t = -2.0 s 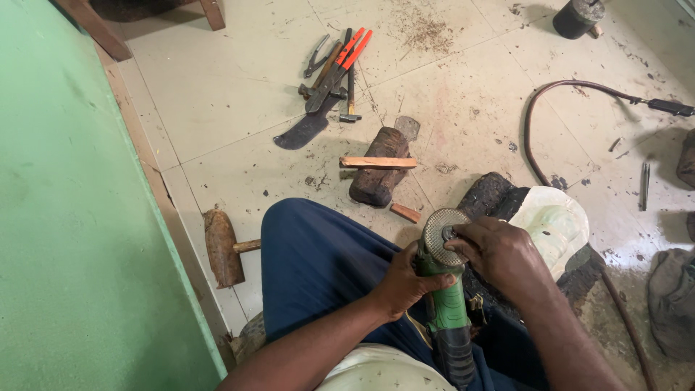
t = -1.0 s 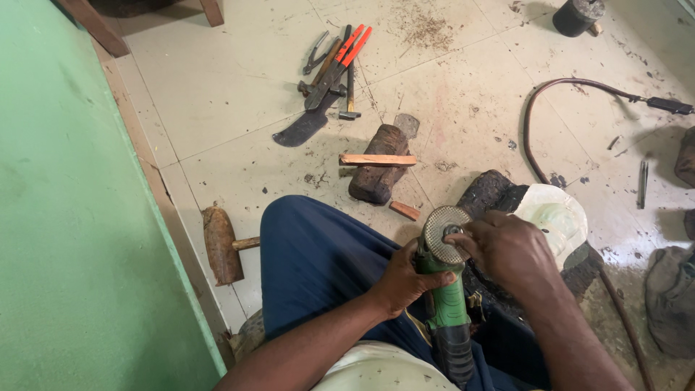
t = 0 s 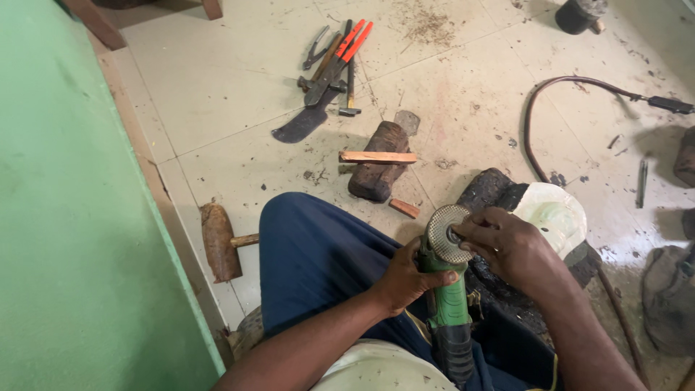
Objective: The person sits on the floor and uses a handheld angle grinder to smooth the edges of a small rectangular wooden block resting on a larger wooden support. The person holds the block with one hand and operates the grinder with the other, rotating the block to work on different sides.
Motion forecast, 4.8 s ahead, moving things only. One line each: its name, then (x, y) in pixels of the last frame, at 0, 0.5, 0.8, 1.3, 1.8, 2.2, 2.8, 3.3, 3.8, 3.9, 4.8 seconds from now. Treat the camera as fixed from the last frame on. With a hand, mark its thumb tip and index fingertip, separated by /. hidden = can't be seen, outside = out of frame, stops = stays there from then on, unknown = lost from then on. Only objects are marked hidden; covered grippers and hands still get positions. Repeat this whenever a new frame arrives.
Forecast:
green angle grinder: (448, 293) (450, 295) (450, 297) (451, 298) (466, 309) (470, 315) (461, 329) (492, 319) (518, 285) (514, 288) (477, 214)
left hand: (454, 278)/(448, 245) (456, 278)/(451, 246) (457, 281)/(452, 247) (460, 282)/(454, 249) (480, 300)/(470, 261) (475, 323)/(482, 262) (464, 336)/(464, 262) (476, 314)/(466, 242) (488, 365)/(486, 345) (479, 360)/(487, 345) (444, 262)/(436, 260)
right hand: (464, 246)/(458, 229) (483, 258)/(503, 261) (498, 250)/(489, 237) (480, 255)/(480, 203) (467, 286)/(456, 237) (478, 291)/(470, 255) (469, 296)/(472, 265) (471, 335)/(463, 312) (584, 289)/(504, 239) (591, 291)/(500, 240) (468, 214)/(464, 194)

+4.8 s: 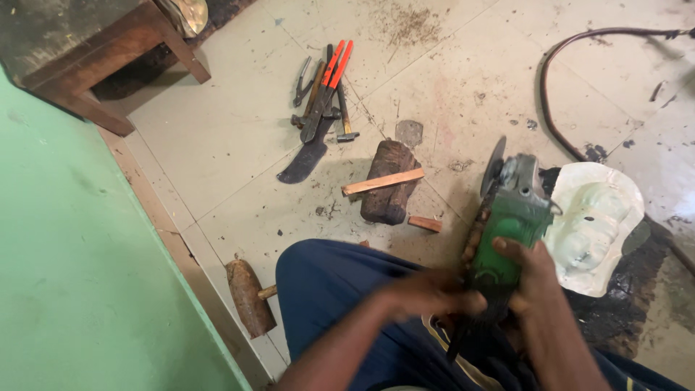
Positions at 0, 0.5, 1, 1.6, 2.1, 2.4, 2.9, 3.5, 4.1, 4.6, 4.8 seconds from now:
green angle grinder: (506, 241) (466, 205) (418, 212) (422, 210) (417, 210) (416, 205) (420, 196) (425, 202) (420, 207) (423, 206) (441, 197)
long rectangular light wooden block: (383, 181) (391, 182) (371, 197) (368, 195) (366, 196) (365, 196) (367, 193) (366, 191) (365, 192) (365, 191) (370, 187)
left hand: (476, 302)/(471, 295) (361, 199)/(359, 194) (355, 212)/(356, 217) (353, 209)/(356, 215) (354, 208)/(354, 215) (352, 207)/(353, 213) (351, 208)/(352, 216) (348, 209)/(351, 213) (347, 214)/(351, 215) (349, 213)/(351, 214) (348, 206)/(350, 212)
right hand: (494, 244)/(488, 219) (448, 215)/(452, 202) (405, 224)/(424, 207) (409, 223)/(423, 210) (407, 219)/(420, 207) (407, 214)/(417, 202) (407, 206)/(419, 202) (412, 213)/(426, 205) (408, 218)/(420, 205) (413, 218)/(424, 207) (427, 208)/(438, 202)

